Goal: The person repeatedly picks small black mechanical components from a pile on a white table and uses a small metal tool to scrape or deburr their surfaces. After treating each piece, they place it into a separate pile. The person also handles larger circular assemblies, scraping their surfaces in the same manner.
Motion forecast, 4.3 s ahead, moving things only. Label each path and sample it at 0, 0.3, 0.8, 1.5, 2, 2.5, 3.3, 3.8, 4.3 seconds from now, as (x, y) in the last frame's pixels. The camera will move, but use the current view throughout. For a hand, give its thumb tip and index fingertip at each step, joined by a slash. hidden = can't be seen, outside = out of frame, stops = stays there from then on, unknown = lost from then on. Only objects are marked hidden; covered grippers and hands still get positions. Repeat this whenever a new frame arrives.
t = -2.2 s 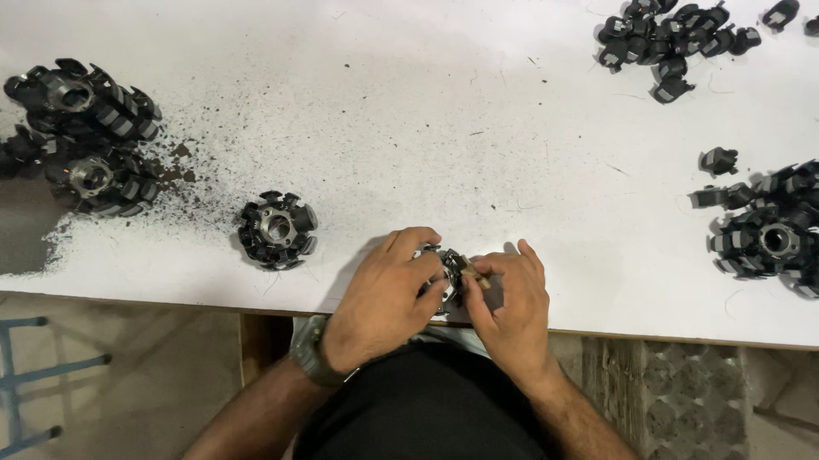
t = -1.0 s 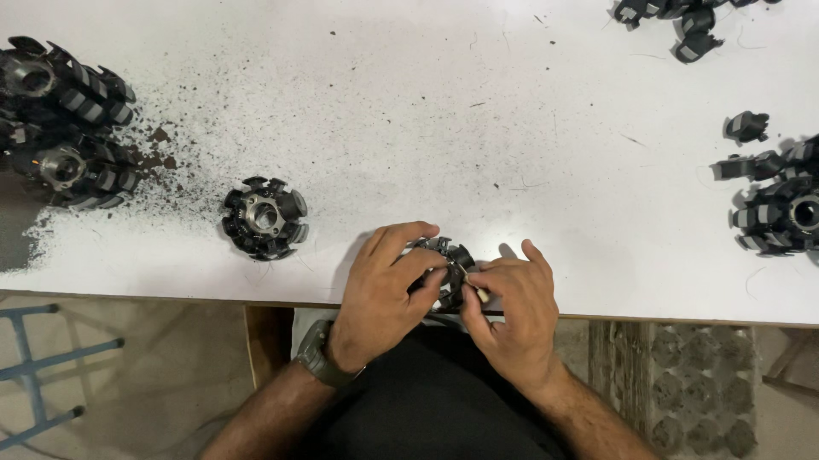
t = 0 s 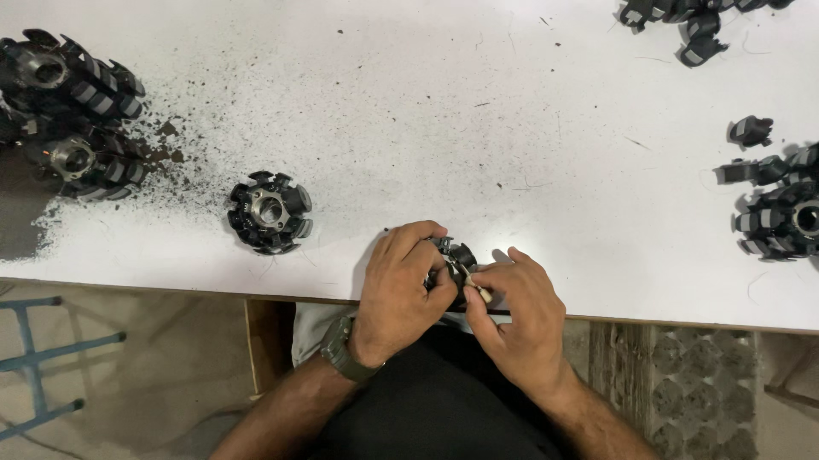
small scraping tool with tan handle: (477, 287) (477, 288) (476, 288) (484, 287) (480, 290) (480, 291) (475, 283) (483, 268) (473, 265)
left hand: (443, 271)/(436, 270) (445, 272)/(440, 263) (445, 284)/(444, 274) (446, 273)/(442, 266) (446, 272)/(441, 267) (441, 268)/(436, 264) (440, 270)/(439, 266) (438, 267)/(434, 240) (432, 282)/(439, 264)
right hand: (467, 289)/(478, 279) (467, 287)/(477, 277) (465, 286)/(470, 276) (476, 290)/(487, 278) (466, 288)/(473, 278) (465, 290)/(473, 278) (466, 282)/(468, 271) (475, 271)/(486, 264) (465, 269)/(473, 260)

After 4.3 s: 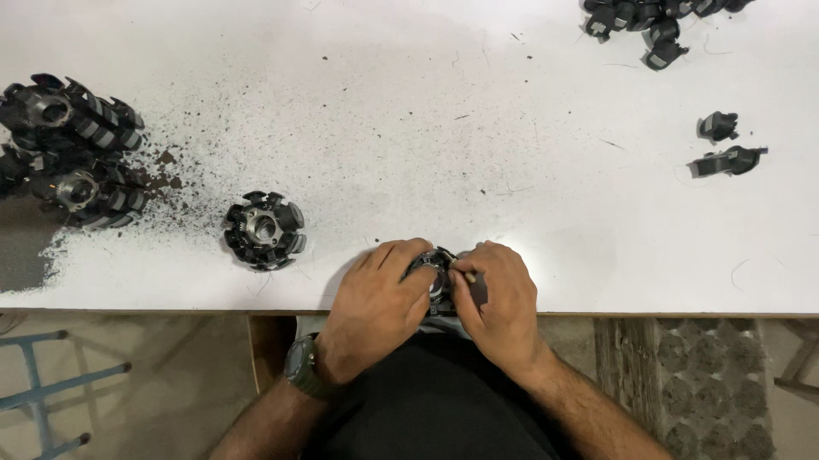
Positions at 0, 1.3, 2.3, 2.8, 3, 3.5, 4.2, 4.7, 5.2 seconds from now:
small scraping tool with tan handle: (462, 270) (461, 291) (505, 274) (513, 255) (502, 255) (492, 259) (475, 261) (468, 289) (469, 293)
round black stator with metal hub: (433, 281) (435, 282) (477, 266) (591, 192) stops
round black stator with metal hub: (264, 229) (264, 229) (264, 229) (272, 221) (274, 220) (439, 274) (432, 278) stops
left hand: (424, 288)/(429, 270) (425, 274)/(420, 266) (337, 266)/(333, 266) (326, 229)/(253, 174) (320, 233)/(249, 170) (478, 304)/(435, 260) (437, 309)/(437, 280) (434, 281)/(429, 269) (436, 282)/(433, 269)
right hand: (455, 274)/(461, 264) (452, 290)/(456, 282) (488, 269)/(493, 262) (512, 260)/(523, 247) (499, 261)/(506, 247) (492, 271)/(504, 259) (471, 268)/(478, 256) (460, 292)/(467, 279) (459, 291)/(461, 279)

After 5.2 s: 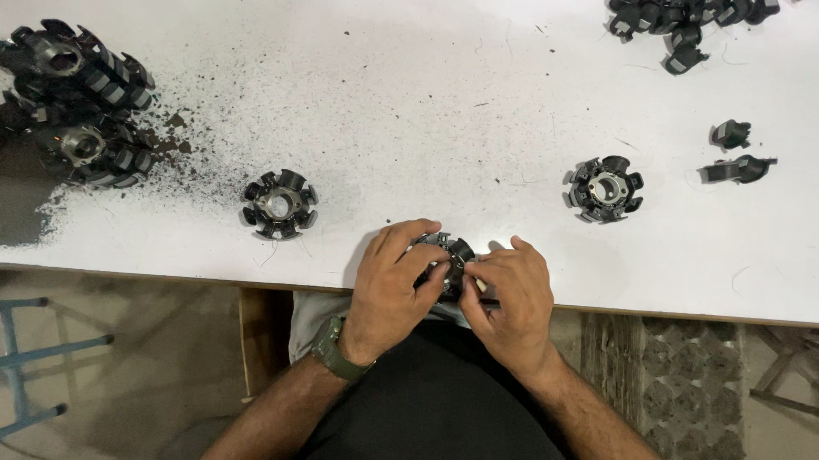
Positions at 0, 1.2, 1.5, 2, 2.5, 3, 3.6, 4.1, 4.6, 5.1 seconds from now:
small scraping tool with tan handle: (476, 281) (477, 277) (477, 275) (482, 275) (475, 276) (483, 265) (479, 260) (474, 276) (473, 275) (465, 263)
left hand: (444, 269)/(443, 255) (443, 267)/(440, 256) (451, 272)/(448, 259) (443, 264)/(437, 262) (444, 263)/(438, 263) (441, 258)/(437, 235) (440, 269)/(442, 252) (437, 254)/(435, 242) (434, 262)/(434, 245) (440, 273)/(438, 251)
right hand: (466, 279)/(470, 266) (465, 277)/(471, 264) (463, 274)/(469, 261) (472, 278)/(482, 267) (465, 274)/(469, 264) (474, 262)/(481, 254) (468, 259)/(475, 252) (461, 277)/(465, 267) stops

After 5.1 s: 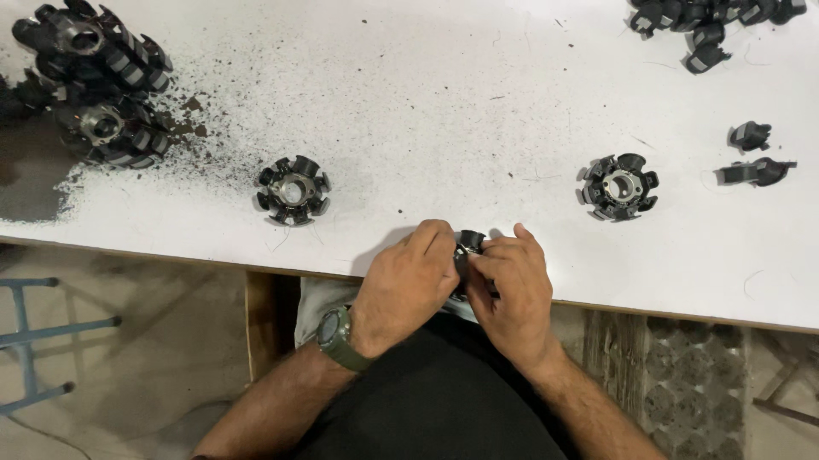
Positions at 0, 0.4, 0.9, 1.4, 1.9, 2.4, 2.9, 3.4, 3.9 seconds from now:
small scraping tool with tan handle: (475, 257) (563, 216) (527, 242) (469, 262) (473, 269) (471, 269) (473, 268) (470, 269) (482, 259)
round black stator with metal hub: (461, 264) (545, 223) (582, 199) stops
round black stator with metal hub: (292, 190) (292, 190) (436, 254) stops
left hand: (449, 266)/(448, 244) (334, 202)/(258, 135) (466, 302)/(450, 228) (424, 258)/(422, 239) (439, 258)/(433, 247) (437, 262)/(435, 252) (439, 256)/(433, 256) (435, 254)/(429, 257) (438, 259)/(428, 232)
right hand: (469, 268)/(476, 261) (552, 215)/(566, 209) (526, 251)/(540, 241) (459, 267)/(467, 249) (465, 272)/(473, 257) (460, 271)/(465, 254) (462, 269)/(466, 255) (459, 268)/(462, 256) (471, 255)/(482, 244)

